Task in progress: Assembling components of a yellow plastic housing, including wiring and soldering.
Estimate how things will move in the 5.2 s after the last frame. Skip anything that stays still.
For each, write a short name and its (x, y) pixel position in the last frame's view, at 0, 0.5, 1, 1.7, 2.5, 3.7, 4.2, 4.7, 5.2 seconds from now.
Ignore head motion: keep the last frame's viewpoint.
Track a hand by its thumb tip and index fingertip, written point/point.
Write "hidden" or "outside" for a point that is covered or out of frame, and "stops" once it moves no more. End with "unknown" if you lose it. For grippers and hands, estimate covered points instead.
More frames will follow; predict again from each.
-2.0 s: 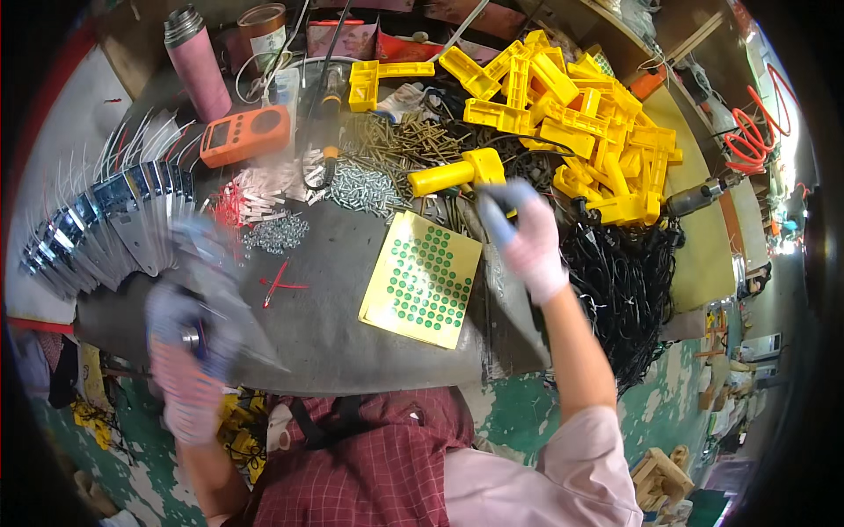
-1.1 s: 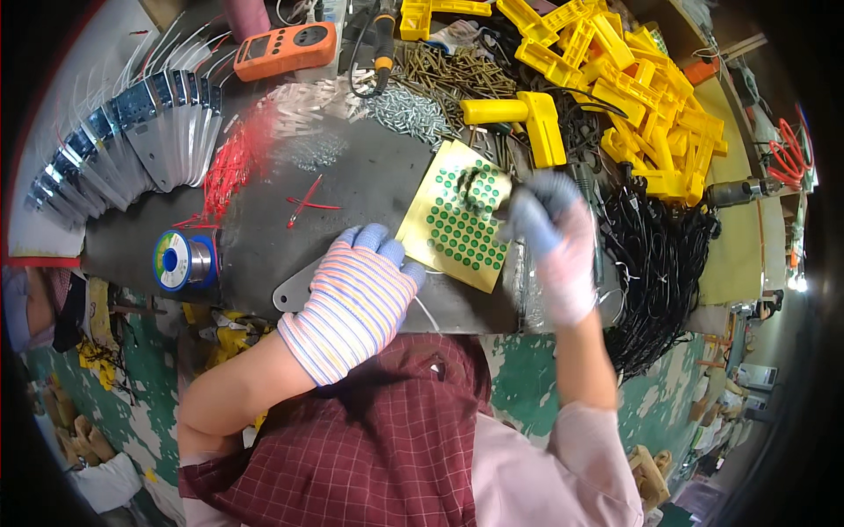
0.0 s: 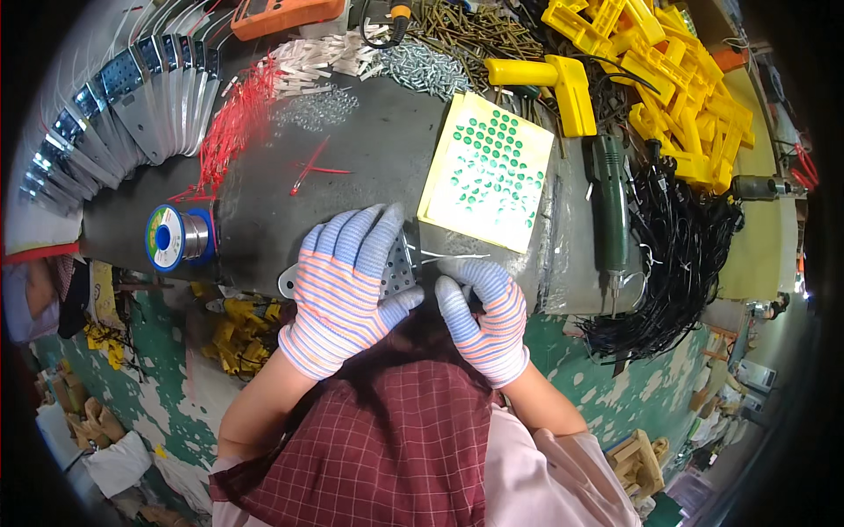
black oval gasket: (450, 239) (420, 263) (420, 255) (420, 255) hidden hidden hidden hidden hidden
yellow plastic housing half: (557, 82) (557, 82) (593, 59) (369, 144) (450, 228) (378, 183) (408, 190) (501, 213) (477, 221)
left hand: (409, 291)/(396, 212) (414, 294)/(412, 218) (436, 307)/(400, 193) (337, 236)/(315, 173) (380, 291)/(373, 232) (338, 271)/(302, 212) (375, 267)/(340, 215) (361, 282)/(313, 171) (422, 290)/(409, 217)
right hand: (437, 292)/(440, 264) (445, 282)/(444, 250) (590, 64)/(594, 19) (558, 152)/(574, 140) (510, 245)/(510, 211) (484, 187)/(494, 169) (393, 212)/(428, 188) (516, 270)/(524, 216) (485, 258)/(493, 215)

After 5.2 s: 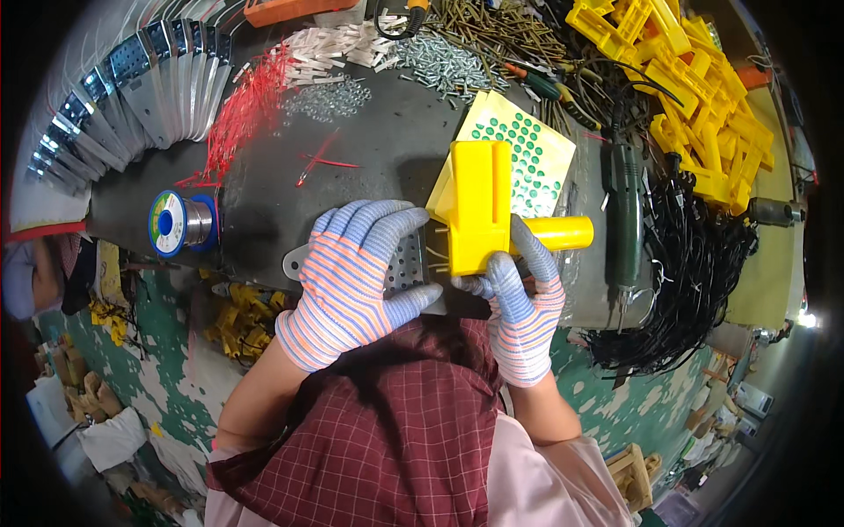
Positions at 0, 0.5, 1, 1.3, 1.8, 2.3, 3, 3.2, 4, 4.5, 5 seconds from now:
perforated metal heating plate with white leads: (376, 261) (376, 261) (375, 262) (376, 260) (377, 259) (372, 264) (360, 260) (356, 261) (358, 263) (360, 259) (356, 249)
black oval gasket: hidden hidden hidden hidden hidden hidden (407, 252) (400, 253) (404, 257) (415, 252) (426, 246)
yellow plastic housing half: (491, 224) (470, 235) (469, 239) (468, 239) (469, 238) (474, 239) (471, 241) (470, 238) (468, 241) (463, 241) (443, 243)
dark green electric screwdriver: (624, 217) (624, 217) (624, 217) (624, 217) (624, 217) (632, 212) (640, 288) (632, 276) (619, 278) (608, 277) (612, 269)
left hand: (428, 291)/(420, 215) (432, 294)/(422, 217) (440, 294)/(425, 220) (441, 298)/(421, 217) (444, 298)/(421, 216) (432, 289)/(422, 220) (429, 291)/(420, 220) (424, 291)/(415, 221) (423, 291)/(419, 221) (437, 298)/(424, 219) (269, 152)/(265, 144)
right hand: (496, 264)/(508, 219) (438, 306)/(496, 224) (487, 290)/(503, 258) (496, 284)/(496, 268) (476, 310)/(489, 256) (624, 227)/(653, 198) (713, 279)/(678, 212) (712, 277)/(674, 211) (698, 280)/(659, 219) (683, 271)/(658, 237) (689, 266)/(659, 209)

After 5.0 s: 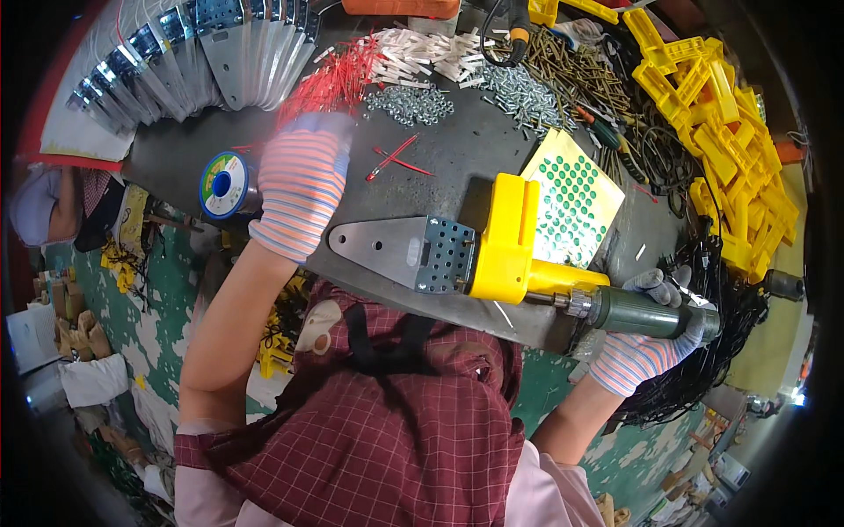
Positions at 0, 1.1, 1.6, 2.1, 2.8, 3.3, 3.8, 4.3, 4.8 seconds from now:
perforated metal heating plate with white leads: (406, 252) (404, 241) (403, 242) (401, 236) (406, 248) (406, 248) (403, 241) stops
left hand: (340, 140)/(337, 130) (441, 290)/(436, 280) (439, 287)/(436, 278) (444, 288)/(443, 272) (354, 127)/(353, 116) (419, 274)/(415, 260) (438, 291)/(438, 281) (442, 288)/(443, 275) (444, 288)/(445, 275)
right hand: (704, 322)/(686, 266) (704, 335)/(685, 275) (699, 338)/(686, 285) (703, 332)/(689, 270) (702, 328)/(690, 271) (704, 331)/(687, 268) (704, 339)/(691, 279) stops

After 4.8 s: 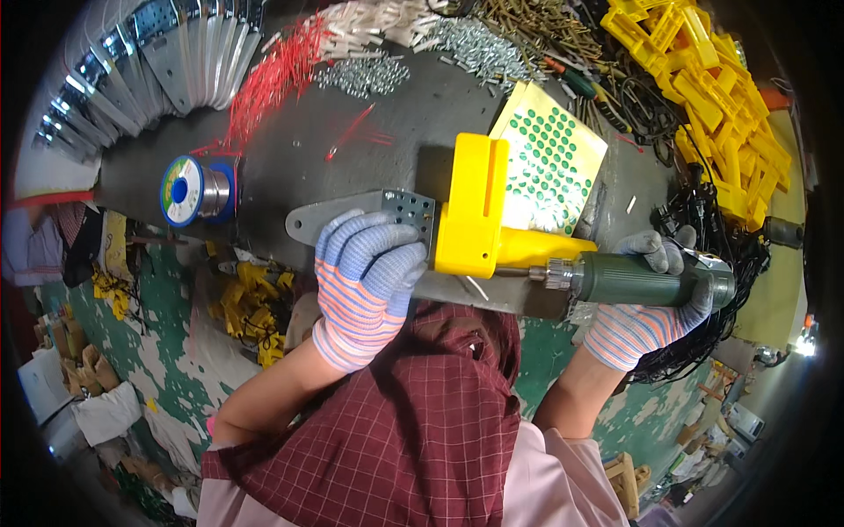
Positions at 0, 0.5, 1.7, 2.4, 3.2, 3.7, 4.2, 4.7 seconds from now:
perforated metal heating plate with white leads: (369, 219) (376, 239) (371, 232) (368, 232) (364, 235) (372, 225) (314, 200) (346, 235)
black oval gasket: (435, 235) hidden (430, 238) (432, 239) (432, 240) (437, 234) (351, 184) hidden
yellow plastic housing half: (480, 231) (481, 235) (477, 234) (477, 234) (477, 234) (483, 230) (454, 186) (458, 254)
dark green electric screwdriver: (630, 281) (638, 252) (628, 237) (632, 246) (632, 247) (684, 246) (641, 152) (637, 171)
left hand: (421, 267)/(418, 252) (430, 224)/(420, 206) (353, 172)/(355, 161) (413, 232)/(407, 219) (415, 234)/(420, 215) (399, 260)/(393, 219) (298, 158)/(317, 138) (426, 257)/(426, 228)
right hand: (712, 291)/(689, 227) (709, 256)/(685, 209) (702, 234)/(673, 185) (710, 250)/(682, 206) (707, 250)/(681, 207) (745, 238)/(718, 193) (632, 166)/(660, 145) (517, 222)/(507, 185)

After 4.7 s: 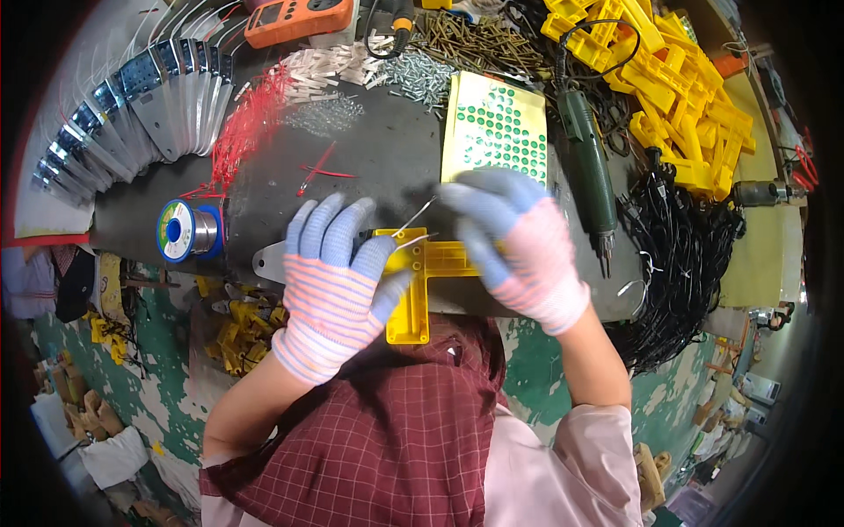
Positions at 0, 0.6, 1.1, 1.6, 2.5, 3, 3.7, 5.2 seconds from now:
perforated metal heating plate with white leads: (316, 261) (319, 239) (311, 244) (290, 246) stops
yellow plastic housing half: (417, 267) (410, 245) (404, 250) stops
black power cord with plug: hidden hidden (679, 232) (712, 213) (567, 215) (550, 187) (554, 178) (559, 188)
left hand: (390, 274)/(385, 248) (376, 272)/(353, 253) (372, 267)/(353, 253) (436, 369)/(431, 311) (432, 313)/(434, 312) (384, 240)/(384, 234) (387, 238)/(384, 218) (376, 254)/(365, 247)
right hand: (466, 232)/(451, 200) (574, 223)/(578, 221) (671, 251)/(678, 249) (779, 143)/(771, 145) (398, 271)/(401, 250) (414, 270)/(411, 257) (399, 244)/(409, 235) (420, 255)/(424, 243)

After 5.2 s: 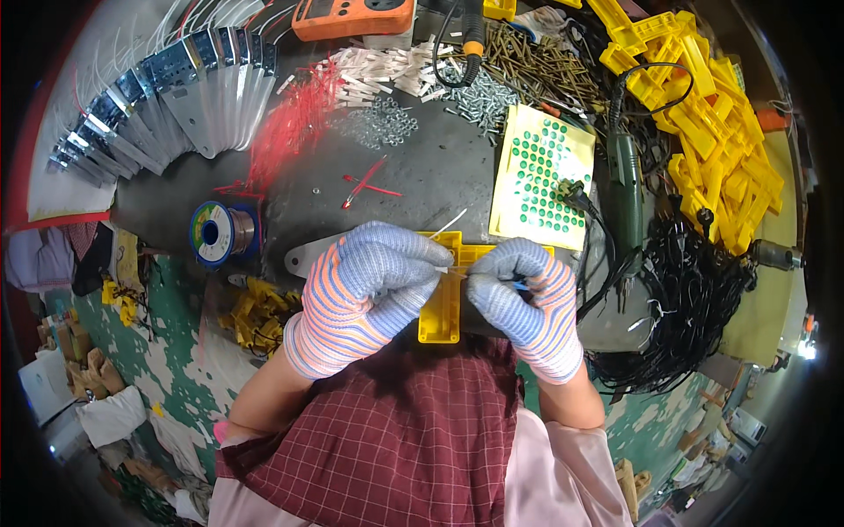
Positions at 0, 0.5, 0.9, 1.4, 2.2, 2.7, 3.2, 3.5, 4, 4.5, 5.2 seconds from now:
small white insulating sleeve: hidden hidden hidden hidden hidden hidden hidden (425, 247) (418, 256) (414, 256) (409, 256)
left hand: (429, 283)/(424, 280) (427, 286)/(427, 280) (419, 275)/(415, 265) (441, 313)/(451, 303) (371, 99)/(378, 78) (375, 103)/(374, 86) (378, 148)/(379, 135) (416, 264)/(406, 250) (412, 274)/(405, 264) (409, 271)/(400, 259) (406, 269)/(395, 267)
right hand: (471, 289)/(476, 277) (468, 290)/(465, 282) (483, 269)/(480, 249) (461, 278)/(475, 260) (494, 290)/(504, 269) (492, 283)/(498, 267) (488, 288)/(499, 269) (467, 287)/(480, 266) (462, 284)/(472, 266) (452, 302)/(457, 281) (450, 310)/(449, 285)

